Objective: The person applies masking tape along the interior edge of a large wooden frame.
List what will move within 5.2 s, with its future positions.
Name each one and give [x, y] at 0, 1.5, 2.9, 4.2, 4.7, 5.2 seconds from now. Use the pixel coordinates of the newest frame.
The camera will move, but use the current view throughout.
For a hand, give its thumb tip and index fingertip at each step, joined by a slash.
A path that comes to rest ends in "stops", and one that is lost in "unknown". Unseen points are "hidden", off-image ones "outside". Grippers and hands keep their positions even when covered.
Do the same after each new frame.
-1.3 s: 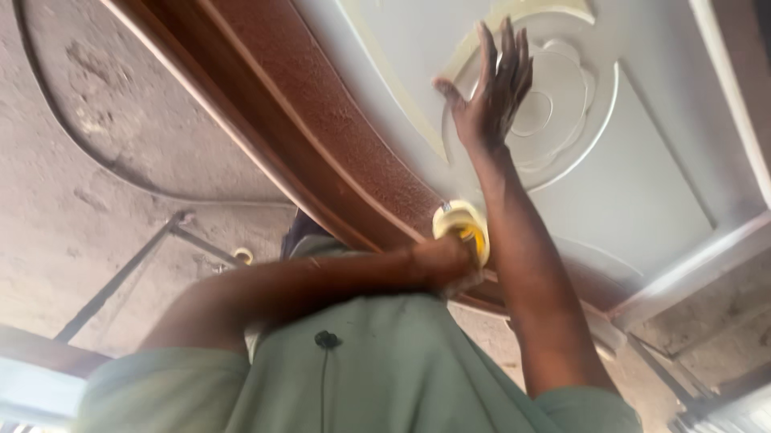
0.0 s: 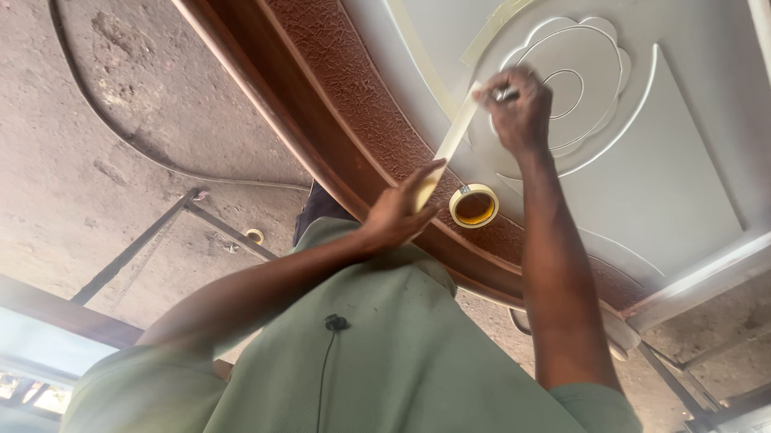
roll of cream masking tape: [424, 192] [430, 175] [498, 243] [404, 260] [342, 298] [349, 287]
left hand: [438, 212]/[442, 170] [444, 183]/[442, 134] [499, 239]/[519, 219] [415, 290]/[434, 281] [359, 319]/[375, 305] [353, 329]/[375, 326]
right hand: [473, 95]/[484, 96] [472, 59]/[481, 52] [445, 82]/[486, 17] [434, 140]/[470, 90] [440, 106]/[484, 55] [426, 182]/[423, 174]

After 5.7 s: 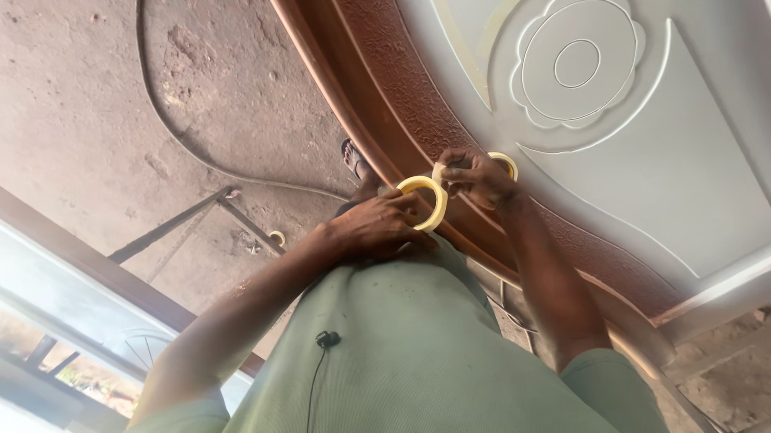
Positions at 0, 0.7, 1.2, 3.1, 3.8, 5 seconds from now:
roll of cream masking tape: [420, 202] [460, 152] [467, 149] [483, 164] [485, 158] [446, 192]
left hand: [418, 246]/[439, 245] [470, 154]/[466, 113] [477, 151]/[472, 110] [486, 157]/[469, 115] [493, 160]/[472, 120] [464, 218]/[474, 210]
right hand: [443, 173]/[440, 168] [493, 49]/[496, 42] [495, 44]/[495, 38] unknown

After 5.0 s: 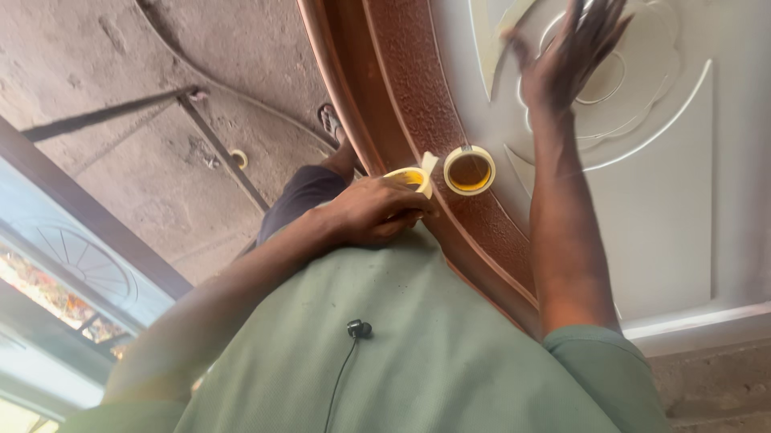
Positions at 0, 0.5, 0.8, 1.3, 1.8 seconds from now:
roll of cream masking tape: [408, 185] [379, 171] [354, 153] outside outside
left hand: [418, 220]/[432, 214] [383, 205]/[404, 199] [354, 187]/[378, 182] [221, 36]/[249, 40] outside
right hand: [509, 46]/outside [455, 95]/[499, 69] [465, 50]/[530, 20] [450, 131]/[491, 97] outside

